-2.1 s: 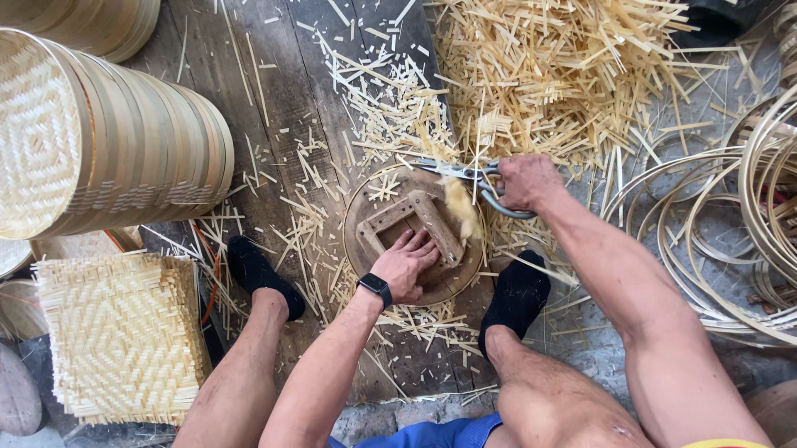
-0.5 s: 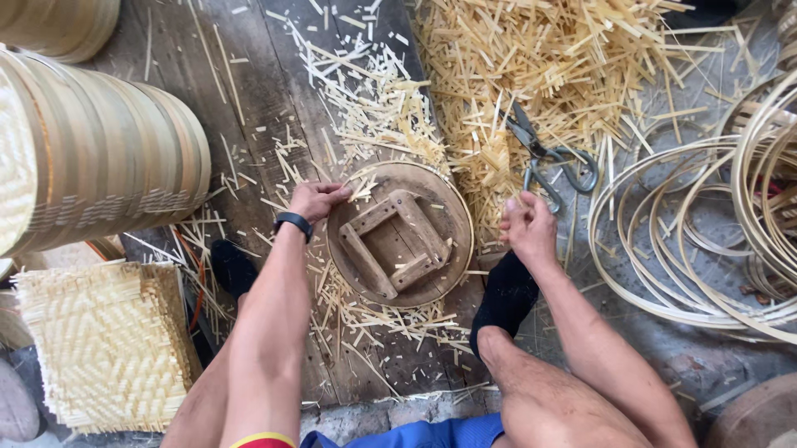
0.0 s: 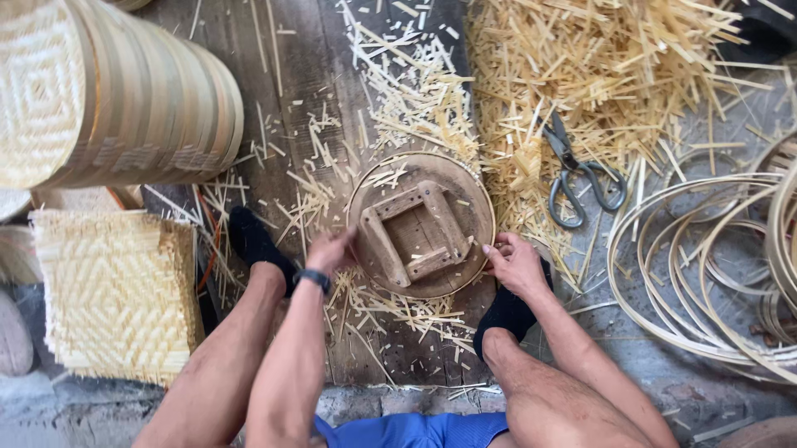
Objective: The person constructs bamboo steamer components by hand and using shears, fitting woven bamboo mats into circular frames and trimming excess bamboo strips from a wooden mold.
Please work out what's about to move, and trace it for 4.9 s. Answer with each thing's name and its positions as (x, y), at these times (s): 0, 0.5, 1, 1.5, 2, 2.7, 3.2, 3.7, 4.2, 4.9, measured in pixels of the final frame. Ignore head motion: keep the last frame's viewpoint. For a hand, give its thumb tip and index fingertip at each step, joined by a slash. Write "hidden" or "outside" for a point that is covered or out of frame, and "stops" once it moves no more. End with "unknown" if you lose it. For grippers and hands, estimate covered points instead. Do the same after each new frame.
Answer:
round wooden mold: (420, 225) (421, 205) (426, 209) (413, 195) (478, 261) (430, 206) (432, 196) (419, 190) hidden hidden
round woven bamboo tray: (420, 227) (419, 208) (423, 213) (390, 189) (354, 187) outside stops
square woven bamboo mat: (112, 294) (112, 294) (112, 294) (112, 294) (112, 294) (112, 294) (106, 305) outside (394, 221) (384, 227)
left hand: (352, 223)/(349, 227) (378, 254)/(373, 256) (396, 264)/(385, 264) (367, 257)/(350, 227) (337, 240)/(344, 236) (238, 262)/(215, 234) (169, 309)/(170, 304) outside (406, 297)/(401, 266) (354, 235)/(344, 237)
right hand: (487, 248)/(494, 239) (488, 231)/(493, 222) (487, 237)/(497, 227) (404, 224)/(410, 192) (519, 266)/(497, 259) (492, 210)/(465, 198) (476, 243)/(468, 240) (490, 228)/(486, 249) (498, 222)/(503, 214) (422, 263)/(414, 223)

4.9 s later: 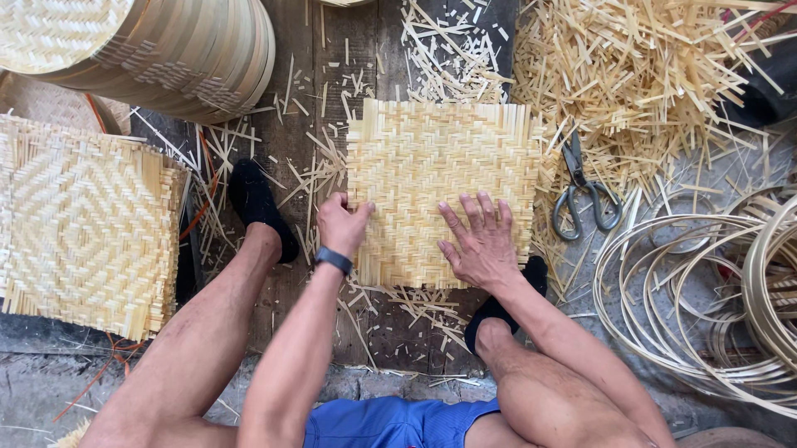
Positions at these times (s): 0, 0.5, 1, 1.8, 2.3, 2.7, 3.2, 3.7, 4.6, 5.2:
bamboo hoop: hidden hidden hidden outside outside (788, 198) outside (605, 46) (551, 354) (501, 160)
bunch of bamboo hoops: hidden hidden hidden outside (737, 176) (757, 195) (748, 195) stops
left hand: (370, 206)/(358, 207) (391, 214)/(384, 220) (363, 193)/(350, 187) (371, 180)/(342, 163) (370, 178)/(338, 163) (369, 184)/(339, 165) (379, 177)/(340, 149) (354, 102)/(374, 101) (445, 153)/(450, 231) (333, 120)/(360, 134)
right hand: (440, 244)/(443, 204) (441, 246)/(446, 205) (645, 223)/(689, 206) outside outside (664, 245)/(708, 204) (760, 253)/(727, 248) outside (486, 208)/(526, 222) (738, 107)/(659, 142)

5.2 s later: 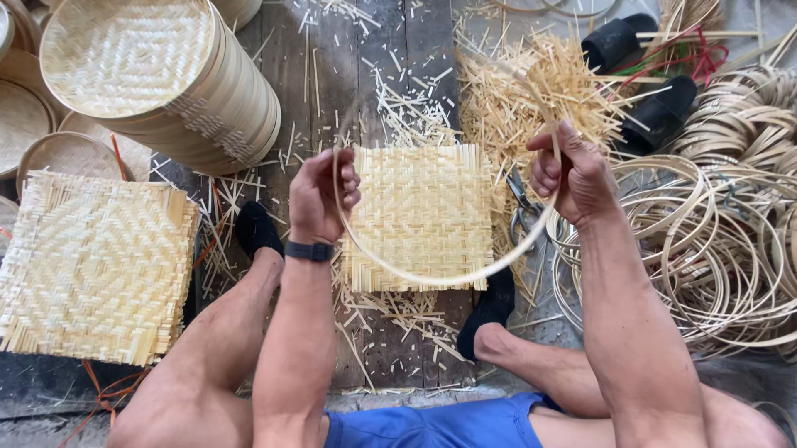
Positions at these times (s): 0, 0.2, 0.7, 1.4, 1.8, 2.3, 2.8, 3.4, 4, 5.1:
square woven bamboo mat: (415, 218) (415, 218) (415, 218) (415, 218) (415, 218) (415, 218) (415, 218) (415, 218) (414, 172) (416, 187)
bamboo hoop: (446, 168) (443, 192) (446, 197) (412, 170) (402, 206) (407, 202) (407, 207) (405, 205) (419, 163) (417, 181)
left hand: (327, 149)/(346, 161) (330, 147)/(333, 175) (328, 153)/(332, 182) (300, 190)/(318, 189) (335, 228)/(326, 210) (337, 223)/(330, 214) (340, 228)/(333, 222) (338, 234)/(332, 232) (403, 160)/(403, 158) (407, 166)/(399, 181)
right hand: (567, 121)/(536, 148) (559, 126)/(543, 161) (541, 136)/(546, 173) (494, 176)/(491, 183) (462, 221)/(466, 216) (464, 219)/(466, 213) (467, 219)/(472, 214) (465, 221)/(470, 216) (379, 281)/(379, 243) (445, 181)/(444, 209)

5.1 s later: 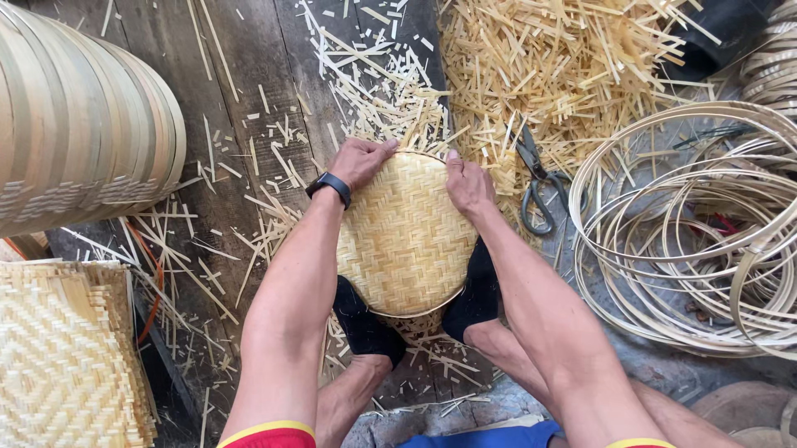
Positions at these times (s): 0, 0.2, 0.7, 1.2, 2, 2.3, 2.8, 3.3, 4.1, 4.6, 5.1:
metal shears: (539, 178) (539, 178) (539, 178) (539, 178) (539, 178) (539, 178) (528, 186) (531, 250) (466, 208) (467, 210) (459, 205)
round wooden mold: hidden hidden hidden hidden (400, 230) (399, 242) (382, 248) (382, 250) (385, 251) (381, 255) (377, 249)
square woven bamboo mat: (405, 233) (403, 237) (393, 252) (393, 252) (401, 236) (399, 242) (382, 248) (382, 250) (385, 254) (381, 258) (377, 251)
bamboo hoop: (405, 234) (403, 240) (393, 252) (393, 252) (401, 236) (399, 242) (382, 248) (382, 250) (385, 252) (381, 257) (377, 250)
left hand: (396, 143)/(389, 159) (365, 149)/(362, 170) (296, 180)/(303, 179) (275, 193)/(283, 210) (256, 225)/(306, 214) (347, 220)/(301, 216) (439, 248)/(391, 205) (433, 261)/(404, 213) (429, 271)/(412, 215) (416, 290)/(426, 236) (438, 258)/(383, 225)
right hand: (453, 151)/(454, 182) (455, 150)/(457, 176) (489, 144)/(489, 159) (512, 180)/(522, 185) (504, 191)/(469, 194) (508, 213)/(519, 201) (526, 225)/(550, 199) (507, 270)/(525, 267) (468, 212)/(494, 208) (478, 214)/(496, 210) (469, 213)/(490, 206)

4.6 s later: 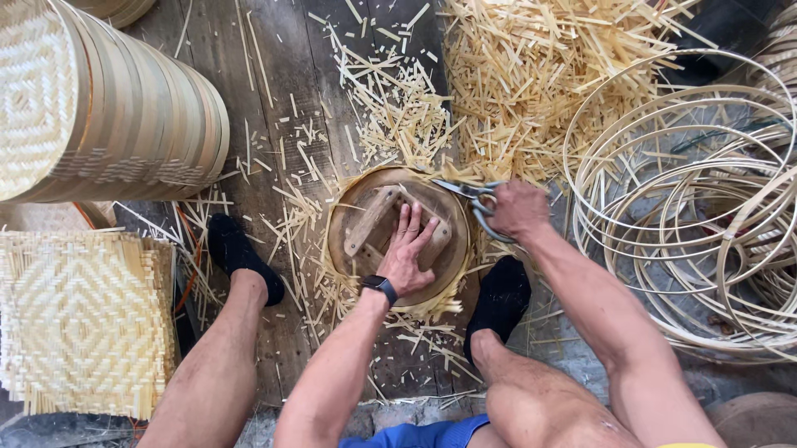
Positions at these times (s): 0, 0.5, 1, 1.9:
metal shears: (474, 193) (471, 185) (470, 181) (460, 175)
left hand: (429, 269)/(437, 216) (450, 240)/(401, 210) (448, 258)/(409, 215) (428, 293)/(424, 236)
right hand: (489, 203)/(508, 200) (481, 202)/(502, 196) (487, 200)/(501, 197) (473, 192)/(494, 184)

